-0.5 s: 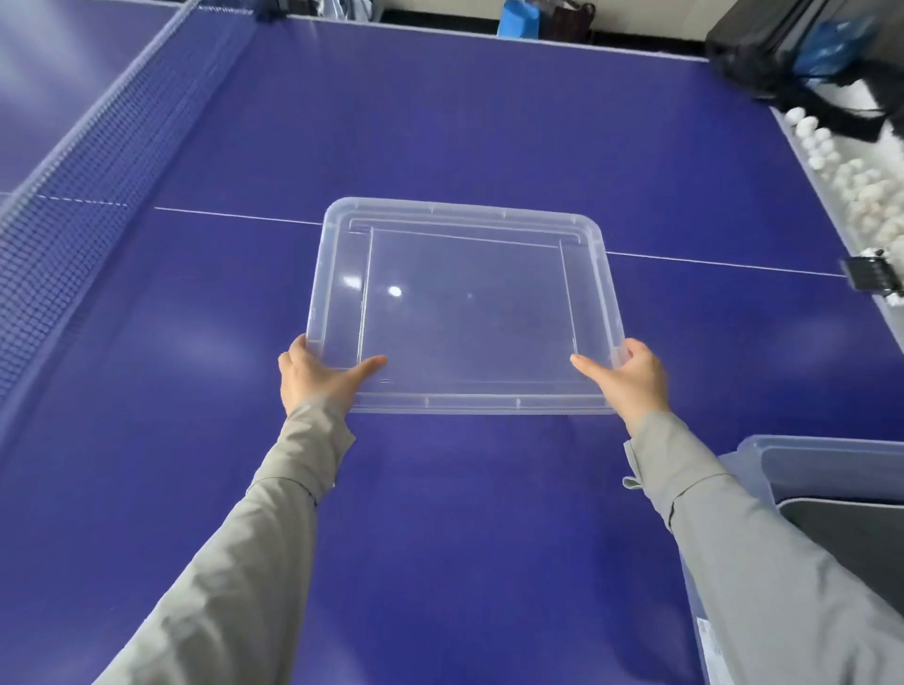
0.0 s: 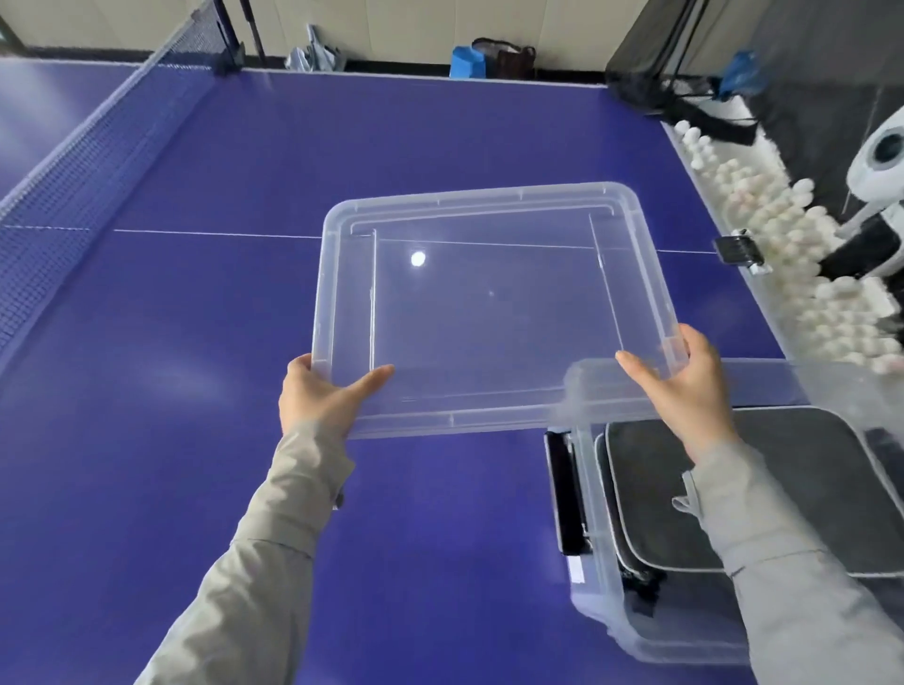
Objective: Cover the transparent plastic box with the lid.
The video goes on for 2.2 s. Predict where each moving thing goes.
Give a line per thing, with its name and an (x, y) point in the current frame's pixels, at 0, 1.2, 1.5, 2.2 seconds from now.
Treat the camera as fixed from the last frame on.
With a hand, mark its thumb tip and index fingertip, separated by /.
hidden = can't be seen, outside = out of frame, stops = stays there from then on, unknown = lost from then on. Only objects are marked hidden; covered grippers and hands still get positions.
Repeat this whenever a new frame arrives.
transparent plastic lid: (492, 308) (789, 506) (772, 500) (770, 500)
left hand: (386, 362)/(321, 355) (689, 566)/(592, 534) (623, 525)/(515, 509) (641, 536)/(598, 522)
right hand: (619, 351)/(675, 323) outside outside outside

